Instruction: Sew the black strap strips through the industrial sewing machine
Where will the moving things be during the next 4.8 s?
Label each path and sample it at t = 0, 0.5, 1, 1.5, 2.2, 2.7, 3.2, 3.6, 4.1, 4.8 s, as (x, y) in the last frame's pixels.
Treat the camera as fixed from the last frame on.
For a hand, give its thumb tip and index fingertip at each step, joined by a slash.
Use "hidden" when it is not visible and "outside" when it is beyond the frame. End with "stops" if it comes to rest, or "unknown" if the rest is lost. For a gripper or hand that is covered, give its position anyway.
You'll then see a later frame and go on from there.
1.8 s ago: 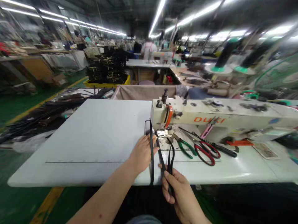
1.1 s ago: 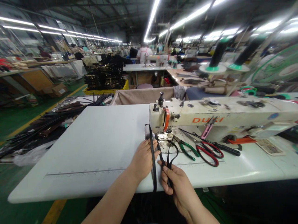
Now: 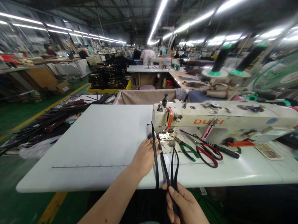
right hand: (169, 183)/(164, 186) (169, 189)/(164, 191) (170, 191)/(165, 193) (169, 190)/(164, 194) (169, 191)/(164, 194) (169, 191)/(164, 195) stops

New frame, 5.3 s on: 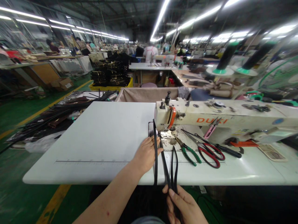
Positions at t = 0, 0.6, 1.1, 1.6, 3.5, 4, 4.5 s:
black strap strip: (165, 166) (163, 160) hidden hidden hidden hidden hidden
black strap strip: (172, 171) (171, 172) (167, 164) (166, 162) (164, 154) (166, 151) (163, 157)
black strap strip: (176, 171) (176, 172) (179, 168) (175, 165) (179, 158) (176, 156) (175, 159)
left hand: (162, 148)/(163, 140) (162, 148)/(162, 140) (162, 148)/(162, 140) (162, 148)/(163, 139) (157, 152)/(163, 148) (161, 148)/(164, 143) (158, 146)/(164, 141)
right hand: (169, 186)/(164, 190) (172, 182)/(164, 188) (171, 176)/(166, 173) (169, 172)/(165, 168) (168, 161)/(166, 159) (167, 156)/(166, 153) (165, 164)/(164, 162)

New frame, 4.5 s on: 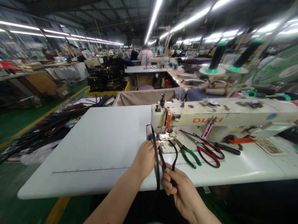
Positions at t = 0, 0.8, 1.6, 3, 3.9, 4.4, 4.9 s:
black strap strip: (162, 160) (163, 158) (163, 155) (165, 172) (166, 172) (169, 166) (164, 155)
black strap strip: (175, 162) (173, 160) (174, 158) (180, 178) (184, 174) (187, 173) (190, 147)
long black strap: (156, 157) (157, 157) (157, 157) (156, 159) (156, 158) (155, 155) (155, 149)
green-handled pliers: (187, 153) (187, 153) (187, 153) (187, 153) (187, 153) (187, 153) (188, 143)
red-handled scissors: (205, 149) (205, 149) (205, 149) (205, 149) (205, 149) (205, 149) (211, 150)
right hand: (164, 168)/(163, 165) (164, 163)/(161, 160) (164, 159)/(163, 157) (171, 195)/(164, 197) unknown

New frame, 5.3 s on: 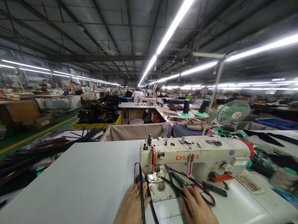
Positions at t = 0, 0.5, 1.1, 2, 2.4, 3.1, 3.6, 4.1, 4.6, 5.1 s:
black strap strip: (153, 210) outside outside outside outside (151, 222) (149, 206) hidden hidden hidden
black strap strip: (183, 194) (186, 199) (199, 194) (195, 190) (183, 185) (166, 189) (174, 205) outside outside (154, 218)
long black strap: (142, 197) (142, 216) (142, 217) (142, 215) (142, 214) (142, 216) (142, 211) (142, 209) stops
green-handled pliers: (181, 182) (175, 182) (171, 179) (171, 179) (171, 179) (166, 179) stops
red-handled scissors: (197, 189) (191, 187) (186, 185) (181, 186) (179, 178) (177, 174) stops
black-handled tool: (216, 189) (216, 189) (210, 190) (197, 187) (193, 181) (196, 187) stops
right hand: (183, 198)/(182, 187) (195, 207)/(190, 190) (212, 195)/(210, 184) (193, 204)/(195, 189) (186, 189)/(186, 179) (177, 193)/(170, 186) (182, 215)/outside outside outside (153, 213)/(150, 194)

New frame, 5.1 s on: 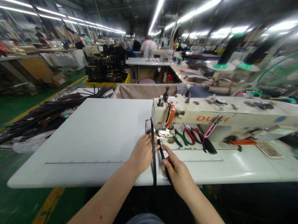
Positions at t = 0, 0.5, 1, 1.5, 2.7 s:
black strap strip: (164, 161) (162, 161) (162, 159) (160, 154) (164, 158)
right hand: (165, 159)/(162, 145) (162, 151)/(158, 145) (162, 150)/(157, 145) (162, 150)/(159, 143) (167, 164)/(163, 156)

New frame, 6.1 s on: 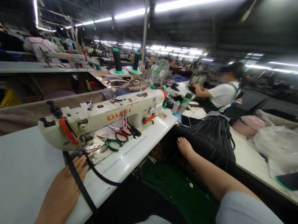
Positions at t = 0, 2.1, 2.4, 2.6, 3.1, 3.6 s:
black strap strip: (101, 176) hidden hidden hidden (89, 165) (79, 161)
long black strap: (79, 183) hidden hidden hidden (77, 183) (63, 166)
bunch of black straps: hidden (162, 162) (154, 173) (142, 186) (139, 183) (153, 167)
right hand: (176, 147)/(176, 143) (161, 156)/(162, 156) (154, 171)/(152, 171) (143, 183)/(138, 181) (139, 183)/(136, 178) (154, 166)/(151, 159)

